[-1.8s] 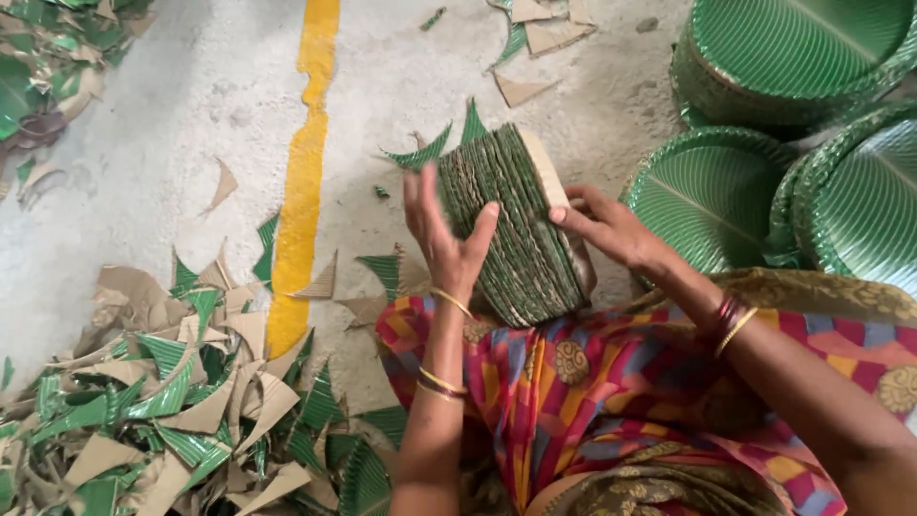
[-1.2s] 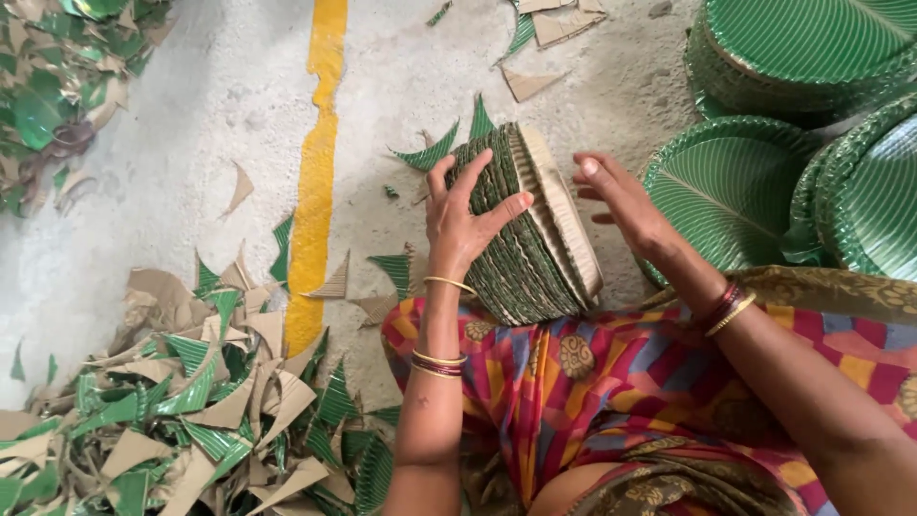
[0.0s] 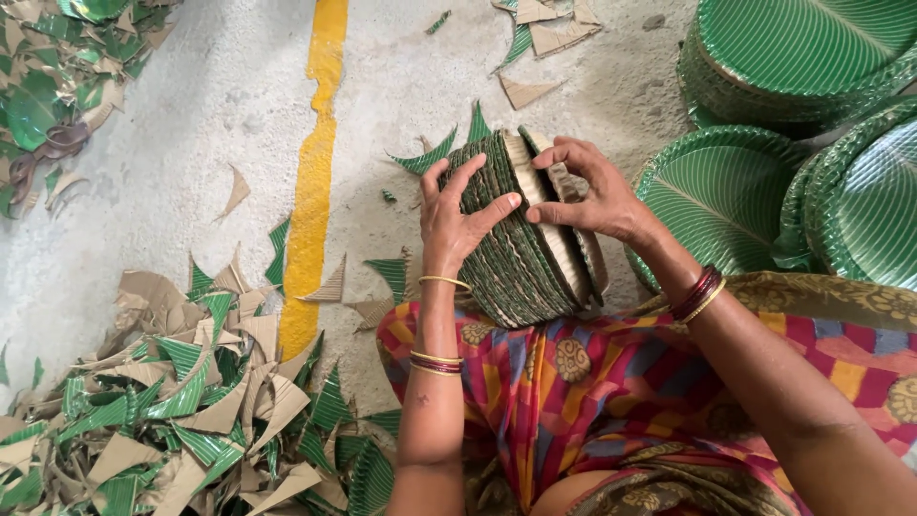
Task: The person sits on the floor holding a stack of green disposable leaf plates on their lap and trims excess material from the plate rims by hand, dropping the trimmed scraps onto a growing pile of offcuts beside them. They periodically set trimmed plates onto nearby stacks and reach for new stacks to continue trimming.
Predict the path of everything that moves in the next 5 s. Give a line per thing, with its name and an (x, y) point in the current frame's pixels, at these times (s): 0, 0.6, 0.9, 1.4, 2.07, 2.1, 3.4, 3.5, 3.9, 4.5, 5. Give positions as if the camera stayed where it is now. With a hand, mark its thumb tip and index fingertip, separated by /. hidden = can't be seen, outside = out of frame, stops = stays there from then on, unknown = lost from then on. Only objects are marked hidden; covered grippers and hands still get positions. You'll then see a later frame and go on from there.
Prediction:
stack of green leaf plates: (516, 229) (511, 231) (508, 231) (511, 235) (507, 237) (507, 237) (499, 243) stops
left hand: (518, 203)/(479, 160) (513, 205)/(474, 160) (512, 205)/(473, 161) (511, 209)/(474, 166) (509, 213)/(474, 168) (509, 213)/(474, 168) (506, 213)/(470, 168) (505, 213)/(469, 169) (505, 214)/(470, 169) (503, 211)/(472, 171) (484, 196)/(475, 169)
right hand: (534, 218)/(539, 164) (550, 206)/(545, 166) (552, 206)/(539, 160) (538, 198)/(505, 175) (501, 179)/(524, 177) (503, 180)/(525, 178) (525, 175)/(536, 174) (538, 174)/(545, 170) (512, 177)/(522, 172) (498, 174)/(521, 172) (507, 173)/(519, 174)

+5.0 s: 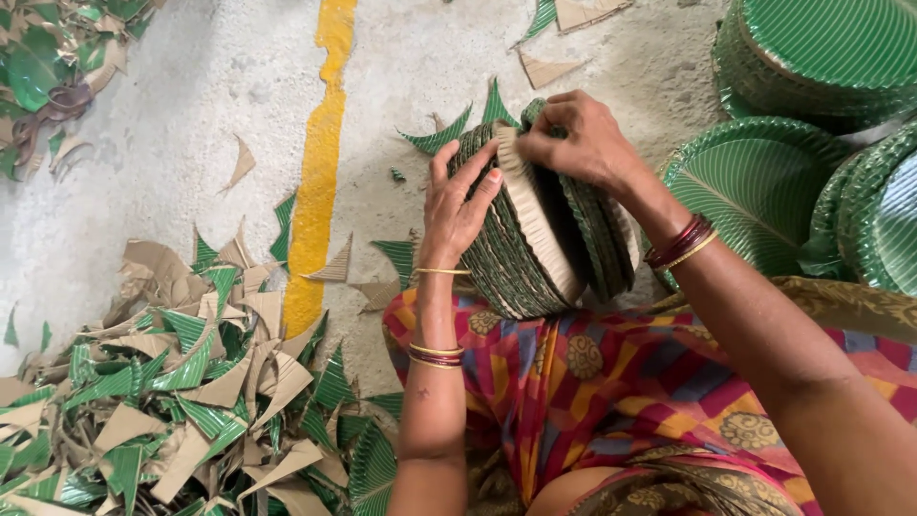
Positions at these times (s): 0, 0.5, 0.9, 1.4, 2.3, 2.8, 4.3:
bundle of green leaf plates: (587, 205) (583, 209) (577, 209) (580, 205) (572, 210) (566, 211) (578, 208)
right hand: (524, 150)/(537, 151) (541, 166)/(529, 140) (503, 193)/(530, 173) (536, 160)/(535, 151) (524, 181)/(532, 161) (512, 187)/(528, 174) (521, 187)/(536, 169)

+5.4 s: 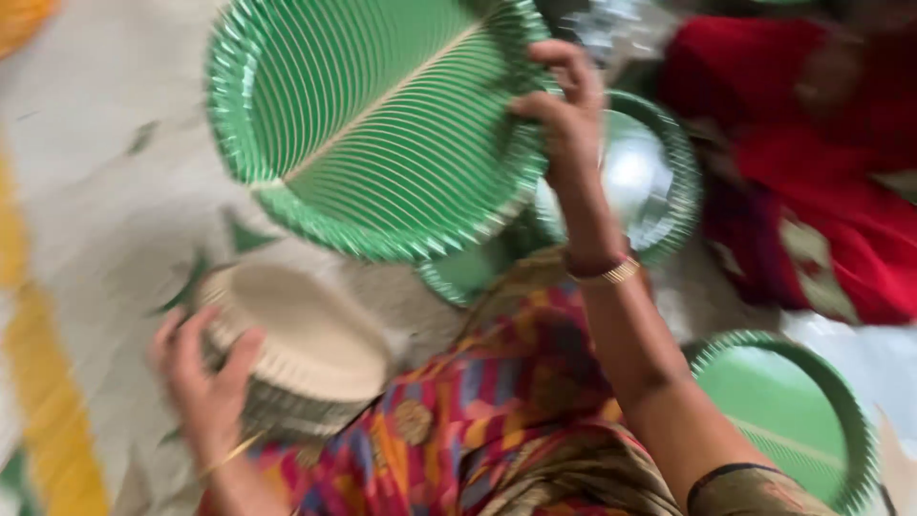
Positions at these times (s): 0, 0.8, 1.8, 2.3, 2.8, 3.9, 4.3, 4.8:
stack of green leaf plates: (291, 351) (296, 277) (285, 308) (283, 315) (282, 324) (334, 342) (341, 340) (348, 334)
bundle of green leaf plates: (380, 107) (753, 252) (797, 323) (797, 323) (797, 323) hidden hidden hidden
left hand: (256, 339)/(212, 315) (293, 250)/(254, 224) (242, 286)/(236, 266) unknown
right hand: (532, 112)/(543, 60) (809, 313)/(833, 290) (744, 173)/(750, 152) (282, 353)/(258, 291) (278, 336)/(266, 253) (375, 327)/(313, 298) (339, 315)/(349, 285) (356, 288)/(345, 266)

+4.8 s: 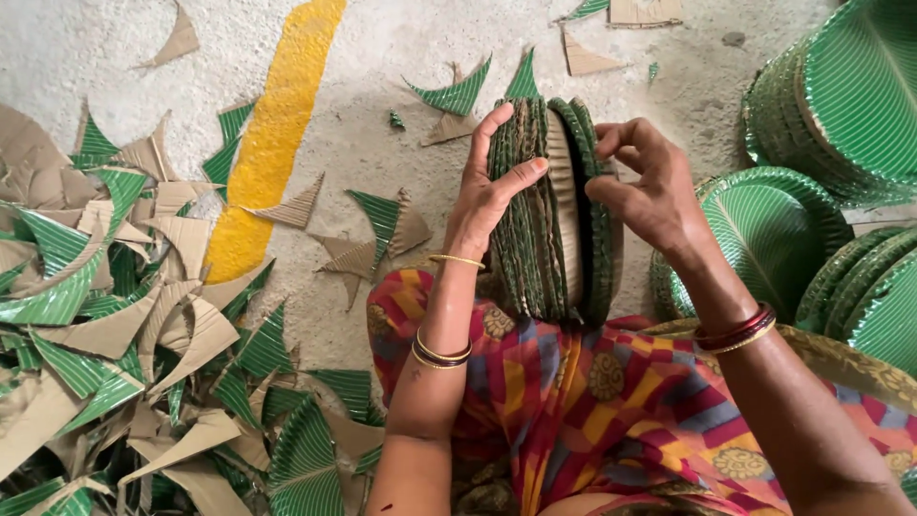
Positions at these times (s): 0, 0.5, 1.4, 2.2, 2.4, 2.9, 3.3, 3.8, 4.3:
bundle of green leaf plates: (595, 212) (596, 207) (600, 197) (583, 199) (582, 200) (583, 195) (587, 194) (579, 198) (576, 195)
left hand: (542, 166)/(512, 108) (543, 169)/(515, 105) (540, 158)/(514, 101) (534, 148)/(511, 101) (532, 151)/(511, 102) (537, 152)/(512, 100) (535, 150)/(510, 100) (535, 150)/(510, 99) (522, 141)/(509, 101)
right hand: (597, 186)/(607, 159) (563, 194)/(590, 180) (610, 175)/(601, 161) (558, 181)/(566, 173) (565, 183)/(580, 171) (549, 178)/(566, 167) (594, 173)/(594, 135) (537, 195)/(559, 174) (571, 183)/(562, 171)

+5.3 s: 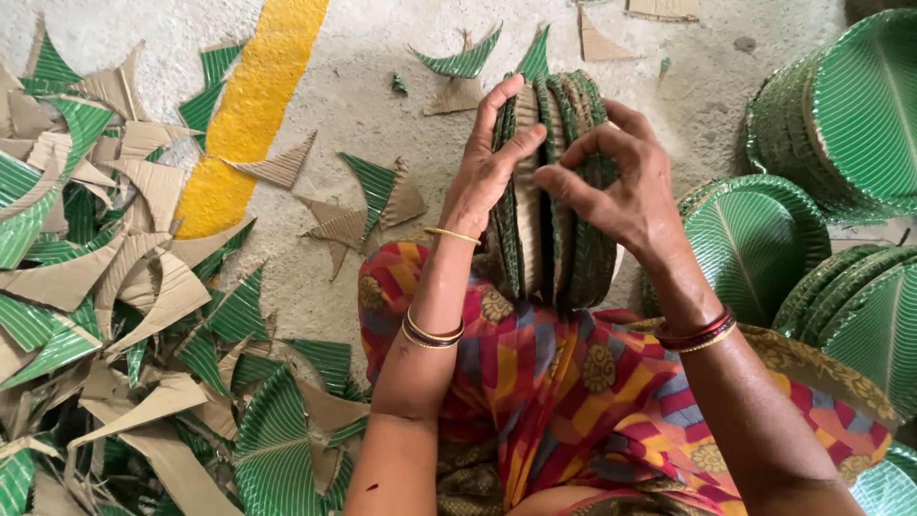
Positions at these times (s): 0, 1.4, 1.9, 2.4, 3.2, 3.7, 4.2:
stack of green leaf plates: (516, 191) (516, 190) (518, 190) (512, 190) (444, 165) (494, 133) (647, 56)
bundle of green leaf plates: (580, 189) (581, 187) (586, 187) (576, 187) (732, 183) outside (898, 505)
left hand: (538, 130)/(523, 80) (526, 117)/(523, 78) (533, 118)/(527, 79) (535, 124)/(526, 77) (430, 132)/(417, 94) (468, 103)/(468, 46) (647, 76)/outside
right hand: (555, 182)/(572, 166) (583, 183)/(568, 164) (542, 189)/(572, 177) (561, 184)/(558, 174) (840, 271)/outside outside outside

